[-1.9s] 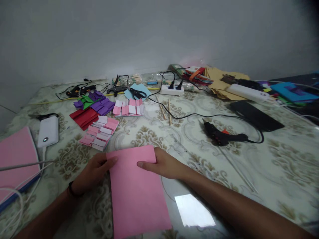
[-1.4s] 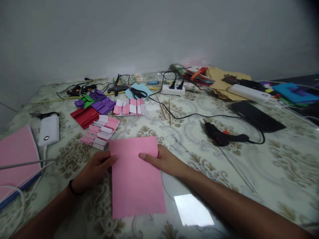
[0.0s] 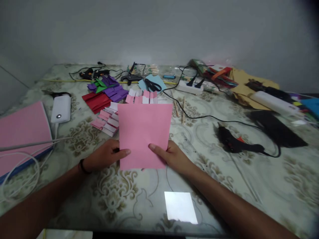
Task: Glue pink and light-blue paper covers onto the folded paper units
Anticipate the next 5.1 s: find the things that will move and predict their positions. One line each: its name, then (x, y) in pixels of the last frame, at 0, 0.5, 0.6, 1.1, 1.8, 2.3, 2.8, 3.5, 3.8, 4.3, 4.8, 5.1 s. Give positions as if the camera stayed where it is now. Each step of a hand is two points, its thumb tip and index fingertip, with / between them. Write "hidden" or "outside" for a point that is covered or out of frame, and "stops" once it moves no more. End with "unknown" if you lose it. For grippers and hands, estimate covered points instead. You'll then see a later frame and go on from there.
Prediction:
pink paper sheet: (145, 137) (152, 142) (150, 144) (135, 147) (136, 154) (138, 147) (143, 141) (146, 139) stops
pink and white folded paper unit: (108, 119) (108, 119) (108, 119) (108, 119) (112, 119) (111, 117) (120, 122) (132, 145) (129, 145) (125, 140) (125, 147) (124, 146)
left hand: (130, 150)/(120, 158) (126, 142)/(114, 150) (126, 142)/(113, 150) (109, 125)/(110, 124) (114, 133)/(108, 121) (112, 129)/(102, 115) (110, 127)/(108, 116) (128, 153)/(133, 140) (123, 149)/(125, 143) (126, 148)/(125, 130) (126, 155)/(127, 136) (125, 150)/(130, 132)
right hand: (149, 144)/(148, 153) (157, 139)/(155, 140) (163, 134)/(160, 134) (151, 145)/(150, 127) (157, 143)/(159, 149) (159, 138)/(161, 145) (166, 129)/(161, 135) (160, 133)/(160, 143) (160, 133)/(161, 143) (160, 134)/(169, 143) stops

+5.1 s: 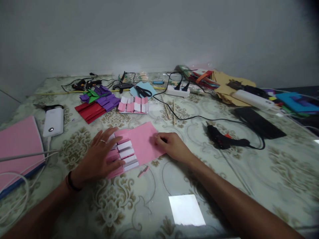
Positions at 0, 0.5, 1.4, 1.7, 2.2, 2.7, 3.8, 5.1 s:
pink and white folded paper unit with light-blue back: (134, 105) (134, 105) (134, 105) (134, 105) (131, 107) (128, 106) (144, 145) (149, 140)
left hand: (121, 158)/(123, 139) (125, 165)/(131, 148) (121, 154)/(131, 150) (122, 154)/(131, 148) (124, 157)/(131, 145) (128, 161)/(131, 147) (128, 162)/(131, 148) (130, 167)/(131, 149)
right hand: (154, 137)/(162, 146) (153, 137)/(160, 147) (153, 138)/(160, 147) (159, 130)/(156, 126) (139, 113)/(136, 97) (136, 117)/(133, 100) (149, 154)/(148, 132) (148, 133)/(156, 123)

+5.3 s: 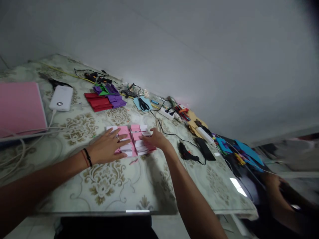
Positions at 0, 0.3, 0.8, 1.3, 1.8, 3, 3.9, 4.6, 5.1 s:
pink paper sheet: (133, 145) (133, 145) (131, 145) (134, 146) (137, 152) (136, 149) (138, 139) (151, 136) (153, 135)
pink and white folded paper unit with light-blue back: (143, 139) (142, 141) (142, 139) (145, 138) (134, 135) (125, 134) (121, 138) (133, 136) (127, 133)
left hand: (125, 155)/(130, 142) (125, 154)/(129, 142) (125, 154)/(129, 141) (125, 153)/(129, 142) (125, 148)/(129, 143) (116, 136)/(118, 141) (122, 132)/(115, 132) (138, 127)/(132, 125) (127, 123)/(123, 121)
right hand: (140, 137)/(150, 130) (138, 140)/(147, 140) (137, 137)/(145, 138) (140, 135)/(144, 133) (133, 128)/(134, 117) (127, 130)/(124, 123) (129, 135)/(133, 124) (145, 126)/(144, 120) (152, 125)/(152, 123)

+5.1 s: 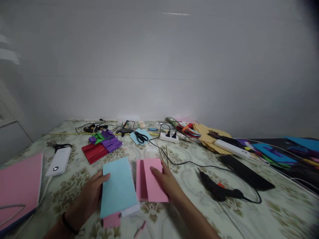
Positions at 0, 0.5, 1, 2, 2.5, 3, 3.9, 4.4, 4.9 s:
pink paper sheet: (152, 181) (149, 192) (158, 190) stops
pink and white folded paper unit with light-blue back: (119, 187) (120, 190) (125, 203) (126, 217) (129, 233) (114, 207) (116, 205) (117, 198) (98, 183)
left hand: (115, 175)/(115, 171) (115, 177)/(110, 175) (115, 185)/(110, 195) (116, 205)/(112, 201) (120, 214)/(124, 208) (93, 192)/(94, 187) unknown
right hand: (151, 165)/(153, 160) (149, 177)/(142, 175) (135, 201)/(132, 185) (133, 216)/(130, 193) (132, 206)/(130, 196) (127, 229)/(132, 186) (132, 214)/(126, 204) (130, 205)/(128, 197) (132, 201)/(127, 190)

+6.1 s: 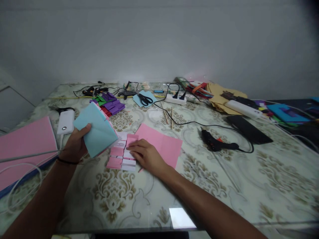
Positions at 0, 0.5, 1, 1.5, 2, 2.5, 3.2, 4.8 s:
pink and white folded paper unit with light-blue back: (96, 129) (98, 130) (98, 130) (98, 130) (98, 130) (98, 130) (97, 129) (103, 135)
left hand: (96, 121)/(95, 118) (95, 125)/(94, 116) (96, 125)/(95, 116) (96, 125)/(95, 117) (96, 125)/(95, 115) (96, 124)/(94, 115) (95, 124)/(93, 115) (107, 131)/(110, 129)
right hand: (131, 152)/(125, 150) (128, 161)/(127, 150) (131, 154)/(127, 152) (132, 155)/(126, 149) (129, 158)/(127, 157) (131, 154)/(123, 150) (130, 152)/(124, 150) (123, 168)/(120, 151)

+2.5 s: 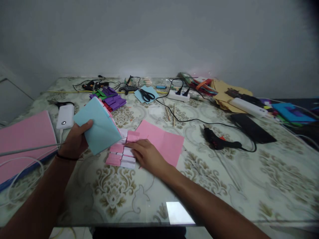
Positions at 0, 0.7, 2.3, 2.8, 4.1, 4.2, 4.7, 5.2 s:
pink and white folded paper unit with light-blue back: (98, 125) (97, 125) (103, 131) (122, 143) (119, 146) stops
left hand: (96, 119)/(94, 109) (95, 119)/(93, 109) (107, 127)/(110, 125) (125, 139)/(125, 133) (123, 134)/(118, 136) (123, 134)/(118, 134) (121, 134)/(118, 128) (120, 134)/(121, 126)
right hand: (132, 150)/(124, 146) (131, 149)/(125, 147) (124, 164)/(121, 147) (128, 166)/(130, 162) (129, 148)/(128, 136) (135, 138)/(135, 128) (138, 134)/(134, 130) (140, 132)/(134, 129)

